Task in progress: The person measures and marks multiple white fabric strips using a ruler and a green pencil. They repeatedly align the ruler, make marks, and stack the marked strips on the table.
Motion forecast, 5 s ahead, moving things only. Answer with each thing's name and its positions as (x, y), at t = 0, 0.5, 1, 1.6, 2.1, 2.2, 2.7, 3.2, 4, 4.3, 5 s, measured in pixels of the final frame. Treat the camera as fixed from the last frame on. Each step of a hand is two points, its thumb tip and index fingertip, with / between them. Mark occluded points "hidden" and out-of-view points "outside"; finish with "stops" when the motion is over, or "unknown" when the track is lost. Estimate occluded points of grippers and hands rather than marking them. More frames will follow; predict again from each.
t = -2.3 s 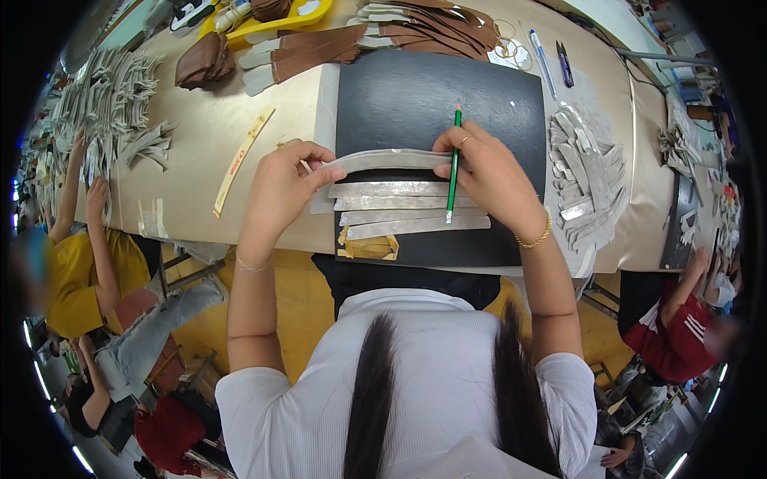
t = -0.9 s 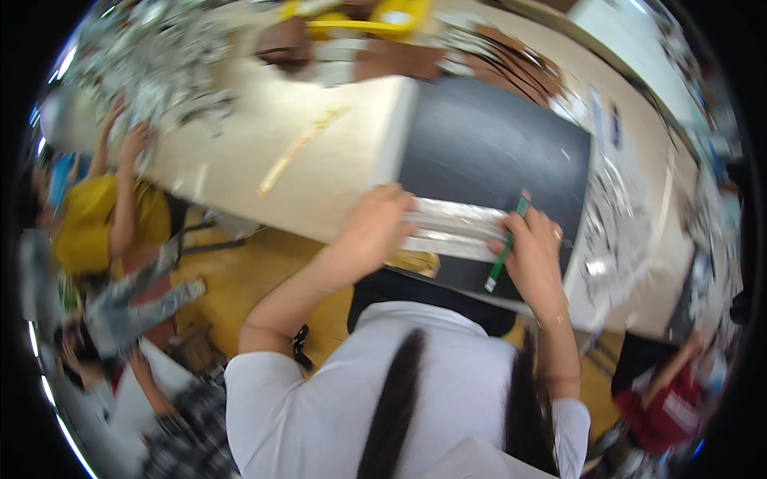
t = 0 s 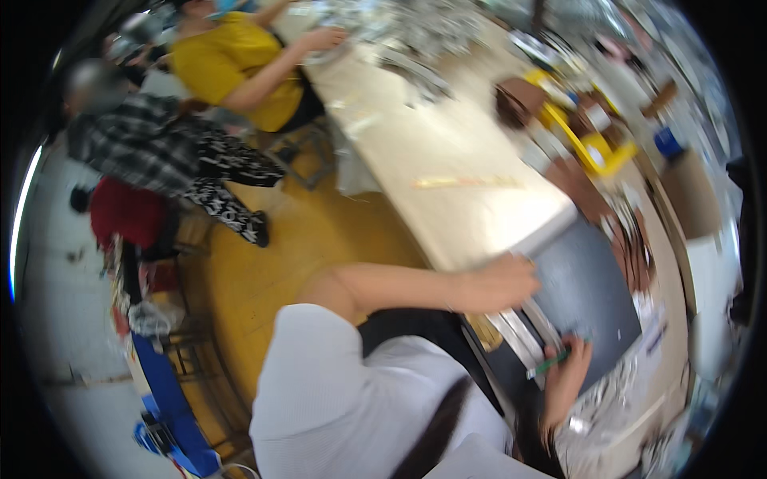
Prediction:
green pencil: (550, 363) (542, 382) (535, 367) (544, 376) (536, 380) (535, 376) (556, 381) (527, 354) (581, 475) (582, 467) (579, 437)
stack of white fabric strips: (527, 333) (528, 343) (524, 340) (535, 344) (524, 349) (518, 348) (542, 348) (539, 323) (607, 466) (600, 460) (612, 440)
left hand: (513, 306)/(517, 293) (489, 324)/(500, 305) (481, 320)/(495, 303) (507, 317)/(508, 306) (489, 333)/(501, 318) (486, 334)/(497, 318) (515, 331)/(528, 320) (518, 325)/(526, 312) (528, 290)/(547, 274) (530, 290)/(547, 277) (529, 294)/(544, 285)
right hand: (549, 354)/(564, 343) (528, 371)/(543, 363) (517, 365)/(542, 352) (539, 358)/(544, 358) (523, 372)/(541, 359) (521, 370)/(539, 354) (544, 371)/(561, 360) (529, 335)/(546, 314) (605, 454)/(603, 453) (596, 451)/(597, 445) (585, 424)/(597, 426)

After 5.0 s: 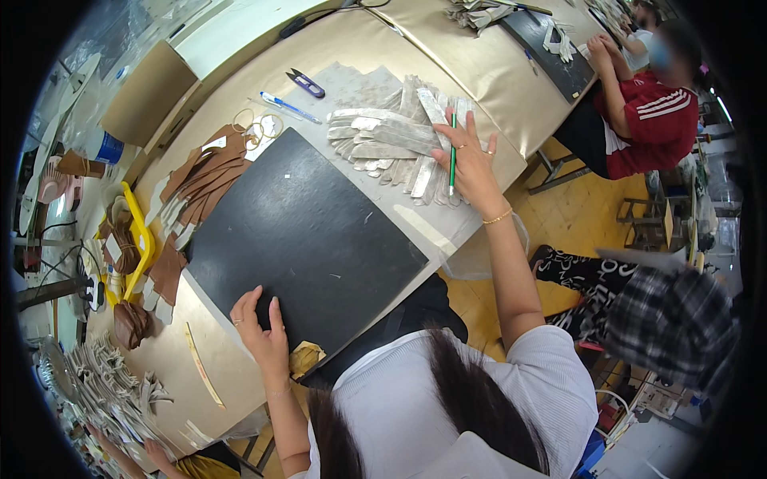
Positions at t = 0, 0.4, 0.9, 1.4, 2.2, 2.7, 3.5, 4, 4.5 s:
green pencil: (453, 152) (463, 163) (439, 139) (320, 251) (279, 299) (300, 296) (393, 91) (297, 97) (265, 242)
bundle of white fabric strips: hidden hidden (152, 386) (166, 392) (256, 321) (280, 316) (316, 327) (246, 330) (249, 325)
left hand: (272, 302)/(259, 290) (280, 293)/(268, 281) (156, 373)/(151, 376) (126, 360)/(127, 362) (242, 308)/(251, 282) (265, 292)/(276, 276) (342, 340)/(335, 307) (252, 317)/(261, 295) (247, 312)/(265, 295)
right hand: (432, 153)/(437, 128) (448, 151)/(450, 129) (417, 130)/(410, 105) (299, 262)/(306, 241) (256, 308)/(250, 292) (286, 299)/(288, 290) (347, 80)/(354, 84) (269, 101)/(278, 99) (257, 273)/(234, 266)

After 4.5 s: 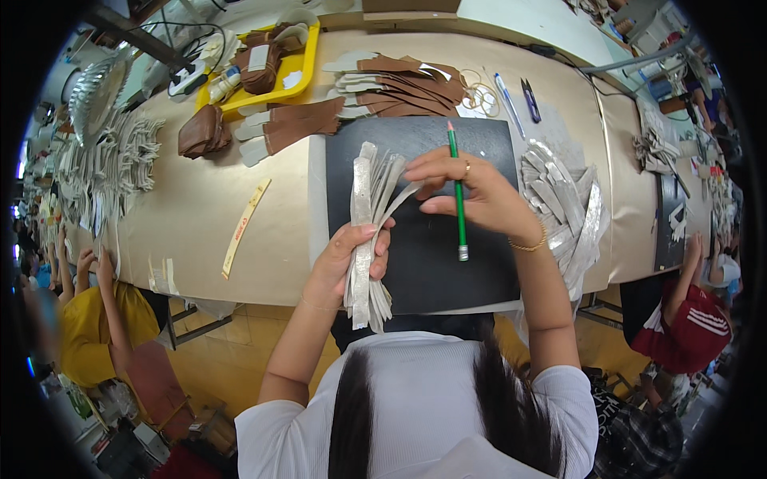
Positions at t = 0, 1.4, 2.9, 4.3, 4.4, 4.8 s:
green pencil: (458, 189) (486, 193) (415, 213) (426, 244) (427, 255) (452, 276)
bundle of white fabric strips: (369, 237) (326, 233) (345, 234) (342, 247) (341, 248) (295, 242)
white fabric strip: (399, 201) (413, 197) hidden (350, 209) stops
white fabric strip: hidden hidden hidden (369, 237) (363, 248) (340, 304)
left hand: (365, 223)/(388, 223) (342, 252)/(336, 239) (341, 243)/(353, 245) (344, 242)/(357, 236) (339, 242)/(356, 237) (295, 231)/(307, 233)
right hand: (422, 204)/(411, 181) (463, 187)/(466, 175) (377, 212)/(382, 188) (384, 250)/(395, 238) (385, 266)/(396, 256) (403, 293)/(422, 280)

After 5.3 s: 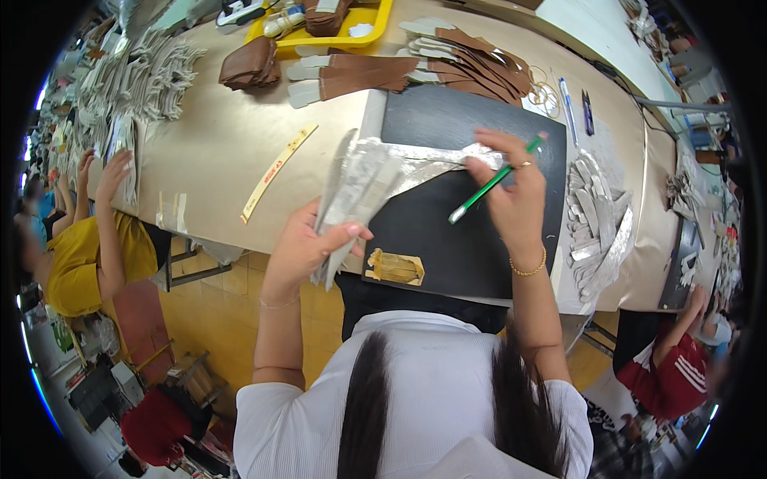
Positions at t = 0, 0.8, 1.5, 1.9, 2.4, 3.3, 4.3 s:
green pencil: (497, 178) (524, 220) (499, 224) (490, 221) (499, 228) (500, 235) (511, 170)
bundle of white fabric strips: (354, 201) (320, 211) (399, 247) (396, 248) (397, 226) (402, 236) (315, 202)
white fabric strip: hidden hidden (421, 259) (427, 260) (425, 247) (405, 265) (429, 144)
left hand: (356, 223)/(357, 209) (326, 221)/(330, 212) (391, 269)/(399, 256) (407, 269)/(407, 257) (407, 256)/(407, 236) (386, 259)/(400, 257) (325, 225)/(323, 209)
right hand: (465, 164)/(480, 141) (504, 202)/(515, 197) (465, 238)/(441, 224) (462, 233)/(443, 224) (467, 233)/(459, 213) (462, 258)/(455, 248) (483, 156)/(494, 141)

